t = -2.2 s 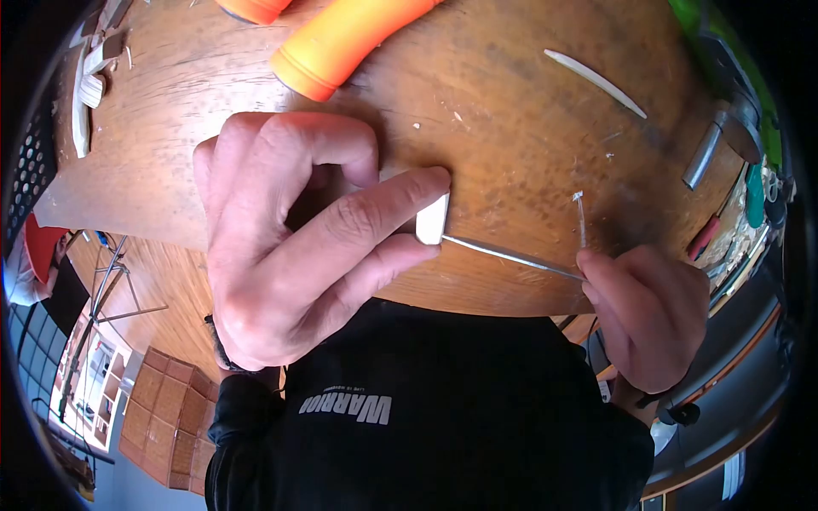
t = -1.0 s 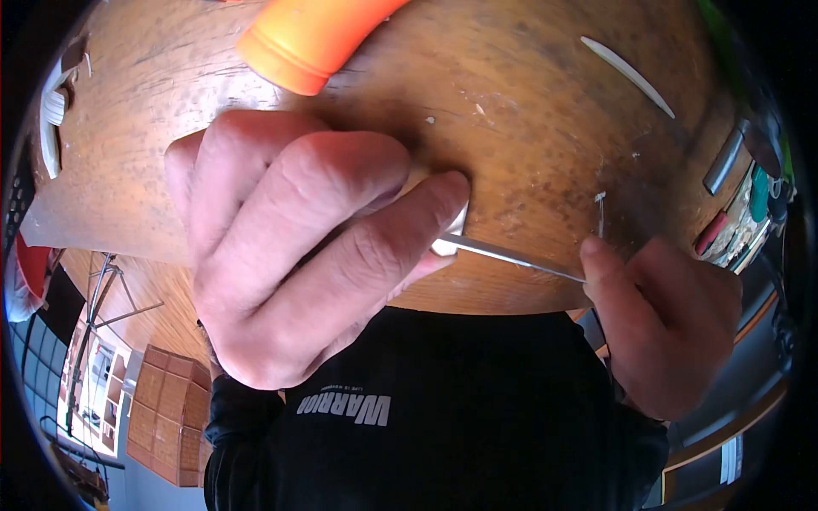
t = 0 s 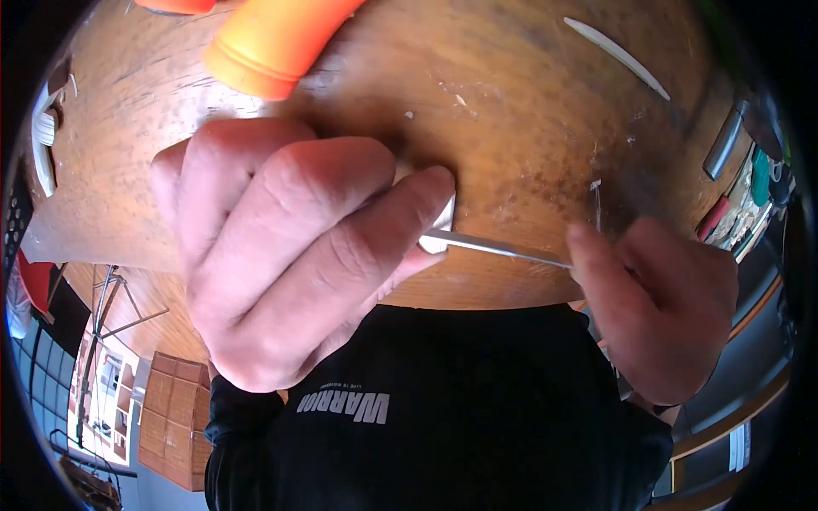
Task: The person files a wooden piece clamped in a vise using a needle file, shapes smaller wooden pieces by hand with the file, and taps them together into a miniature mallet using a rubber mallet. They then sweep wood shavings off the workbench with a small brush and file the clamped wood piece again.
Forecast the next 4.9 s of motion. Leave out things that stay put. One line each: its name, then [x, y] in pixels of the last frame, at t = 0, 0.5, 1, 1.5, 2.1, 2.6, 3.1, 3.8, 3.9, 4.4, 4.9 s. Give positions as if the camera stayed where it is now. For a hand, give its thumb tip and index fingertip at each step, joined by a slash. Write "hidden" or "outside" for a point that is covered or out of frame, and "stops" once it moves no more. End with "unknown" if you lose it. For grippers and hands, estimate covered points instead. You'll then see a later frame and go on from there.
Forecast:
short wooden cylinder: [440, 224] [433, 222] [432, 223] [425, 220] [422, 222] [417, 221] [412, 228] [432, 232] [430, 237] [438, 240] [451, 243]
red-handled needle file: [541, 261] [488, 248] [615, 252] [547, 257] [521, 255] [493, 243] [471, 251] [506, 264] [505, 261] [525, 254] [529, 249]
left hand: [414, 263]/[423, 176] [404, 263]/[424, 175] [417, 259]/[420, 174] [410, 260]/[412, 173] [400, 259]/[398, 176] [397, 255]/[401, 178] [400, 262]/[390, 168] [414, 264]/[413, 179] [416, 261]/[415, 181] [417, 251]/[422, 184] [442, 265]/[446, 185]
right hand: [531, 238]/[576, 277] [524, 247]/[560, 269] [645, 265]/[651, 238] [599, 273]/[587, 244] [561, 261]/[566, 262] [543, 241]/[560, 254] [513, 246]/[505, 252] [570, 273]/[558, 245] [563, 281]/[530, 246] [568, 265]/[558, 241] [572, 255]/[553, 225]

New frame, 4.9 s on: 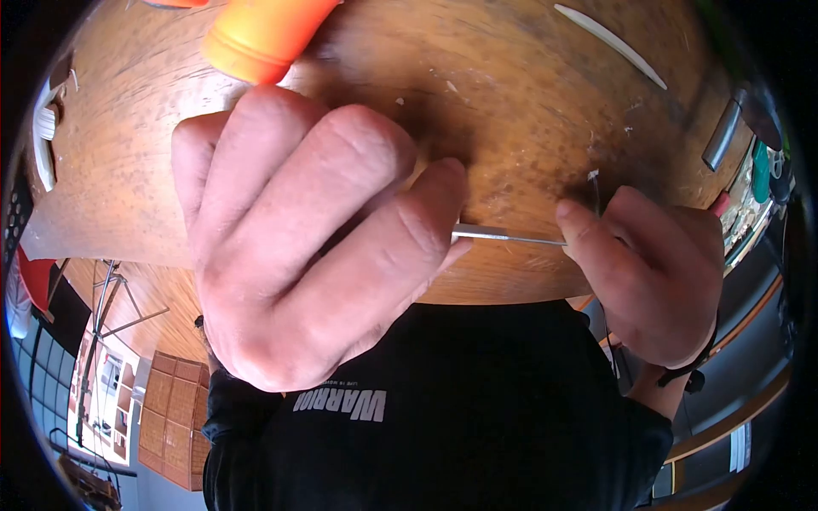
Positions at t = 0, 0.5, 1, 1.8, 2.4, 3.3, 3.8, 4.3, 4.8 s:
short wooden cylinder: [455, 231] [449, 230] [446, 230] [443, 228] [447, 225] [454, 209] [444, 219] [430, 212] [429, 216]
red-handled needle file: [533, 240] [521, 238] [527, 244] [503, 239] [597, 248] [617, 267] [567, 254] [545, 243] [536, 243]
left hand: [445, 256]/[451, 172] [432, 260]/[446, 173] [428, 259]/[442, 176] [424, 260]/[439, 175] [432, 255]/[440, 172] [430, 263]/[431, 151] [413, 251]/[425, 160] [401, 252]/[404, 163] [405, 254]/[409, 168]
right hand: [576, 247]/[557, 215] [542, 222]/[601, 261] [553, 234]/[608, 278] [554, 227]/[600, 263] [631, 274]/[633, 246] [633, 275]/[652, 245] [607, 268]/[605, 240] [594, 263]/[578, 228] [583, 254]/[597, 254]

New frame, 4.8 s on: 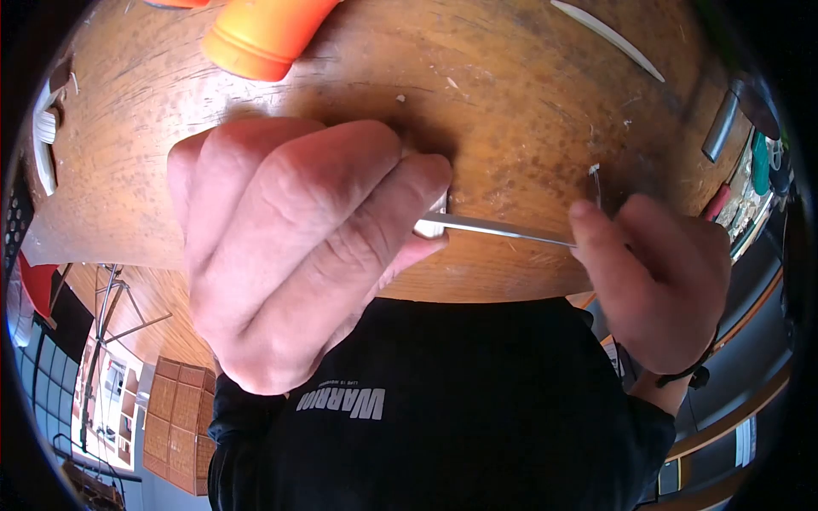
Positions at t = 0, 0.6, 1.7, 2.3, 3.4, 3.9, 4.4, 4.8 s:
short wooden cylinder: [433, 213] [432, 215] [422, 211] [434, 207] [415, 209] [382, 207] [364, 207] [229, 307]
red-handled needle file: [539, 239] [540, 243] [487, 231] [565, 250] [616, 265] [606, 265] [560, 270] [622, 274]
left hand: [410, 252]/[413, 165] [407, 250]/[404, 160] [404, 247]/[410, 159] [434, 242]/[418, 156] [407, 264]/[389, 160] [381, 260]/[349, 155] [363, 247]/[334, 157] [315, 425]/[162, 204]
right hand: [586, 248]/[601, 248] [570, 235]/[608, 270] [535, 239]/[534, 222] [614, 276]/[607, 256] [622, 274]/[644, 249] [614, 273]/[638, 246] [590, 284]/[602, 249] [642, 278]/[655, 266]

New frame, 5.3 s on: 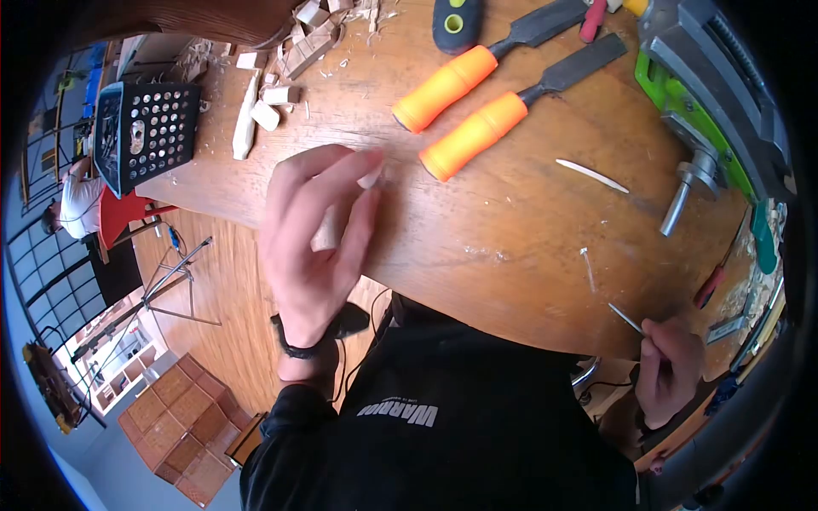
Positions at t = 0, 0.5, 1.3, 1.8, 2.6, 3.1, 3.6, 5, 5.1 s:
short wooden cylinder: [369, 175] [376, 177] [556, 270] [550, 234] [574, 274] [558, 236] [568, 250] [554, 208] [553, 206]
red-handled needle file: [636, 327] [647, 332] [626, 340] [637, 334] [637, 338] [642, 334] [653, 333] [649, 325] [651, 326]
left hand: [378, 199]/[369, 154] [364, 194]/[358, 168] [536, 297]/[549, 257] [533, 253]/[559, 226] [572, 311]/[567, 252] [525, 268]/[543, 220] [551, 265]/[564, 228] [529, 221]/[558, 191] [528, 217]/[556, 190]
right hand: [643, 340]/[649, 323] [650, 344]/[656, 331] [630, 346]/[644, 338] [640, 338]/[654, 331] [639, 343]/[656, 336] [642, 338]/[656, 329] [652, 334]/[664, 326] [648, 333]/[668, 322] [649, 333]/[670, 322]

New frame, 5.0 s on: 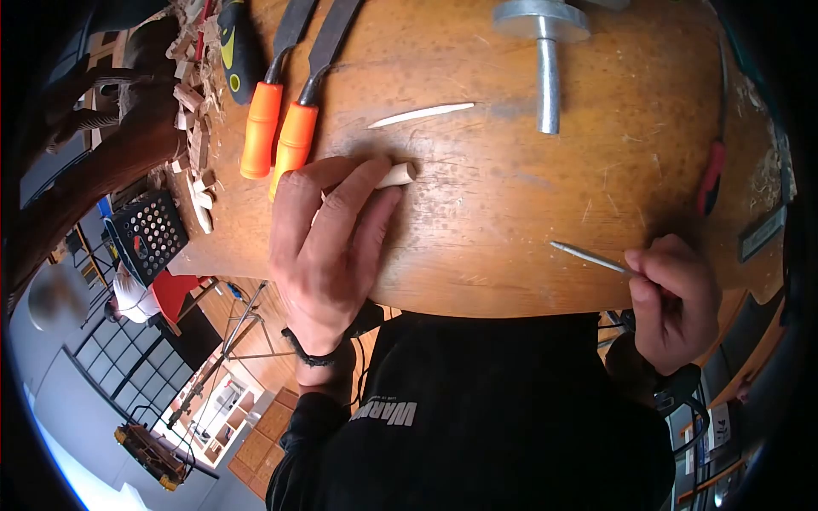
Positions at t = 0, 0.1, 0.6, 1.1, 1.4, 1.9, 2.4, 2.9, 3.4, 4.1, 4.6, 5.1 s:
short wooden cylinder: [396, 175] [397, 173] [380, 214] [406, 195] [407, 182] [408, 182] [410, 182] [407, 181] [407, 182] [381, 190] [361, 237] [346, 243]
red-handled needle file: [613, 267] [616, 268] [617, 271] [621, 277] [624, 280] [627, 282] [627, 281] [627, 270] [627, 264] [647, 239] [638, 180] hidden
left hand: [387, 197]/[378, 160] [384, 194]/[378, 160] [377, 216]/[356, 198] [395, 210]/[398, 176] [385, 199]/[390, 162] [394, 202]/[387, 168] [393, 198]/[389, 171] [396, 199]/[385, 172] [398, 200]/[388, 170] [365, 209]/[362, 180] [344, 262]/[339, 224] [301, 271]/[280, 263]
right hand: [621, 277]/[640, 258] [623, 277]/[641, 257] [626, 274]/[642, 256] [629, 278]/[647, 260] [625, 284]/[635, 261] [625, 289]/[642, 259] [625, 288]/[642, 258] [630, 280]/[643, 254] [629, 274]/[644, 251] [651, 254]/[668, 244] [686, 244]/[700, 206] [393, 140]/[352, 97]

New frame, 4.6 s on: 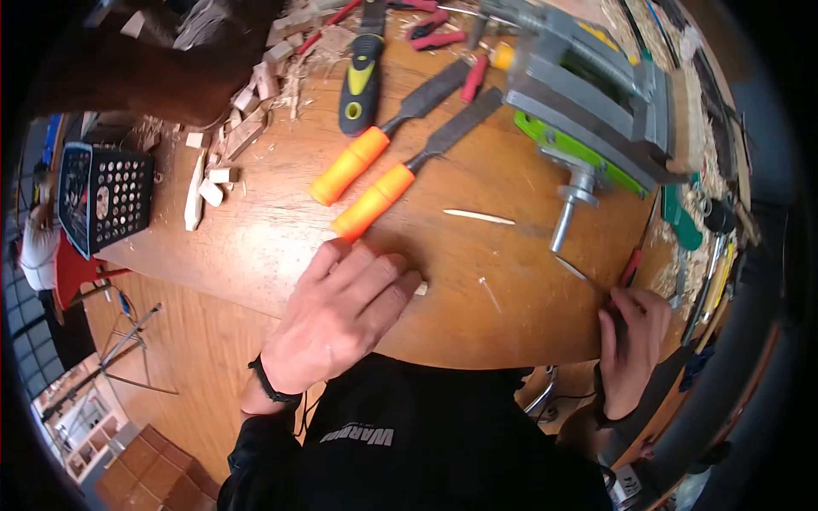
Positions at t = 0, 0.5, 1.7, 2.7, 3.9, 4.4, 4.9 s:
short wooden cylinder: [419, 287] [403, 289] [403, 289] [403, 289] [403, 289] [403, 289] [444, 325]
thin tapered wooden stick: [479, 216] [479, 216] [528, 248] [532, 379] [550, 363] [563, 355] [557, 362]
tiny wood sliver: hidden hidden hidden [459, 341] [528, 356] [536, 348] [527, 352]
left hand: [391, 305]/[408, 273] [342, 304]/[336, 291] [233, 204]/[231, 190] [441, 342]/[442, 328] [511, 360]/[514, 341] [457, 318]/[458, 291] [448, 335]/[446, 306]
right hand: [608, 314]/[620, 293] [487, 231]/[472, 192] [550, 272]/[519, 227] [508, 390]/[528, 368] [547, 370]/[570, 342] [564, 361]/[584, 337] [555, 371]/[576, 343]

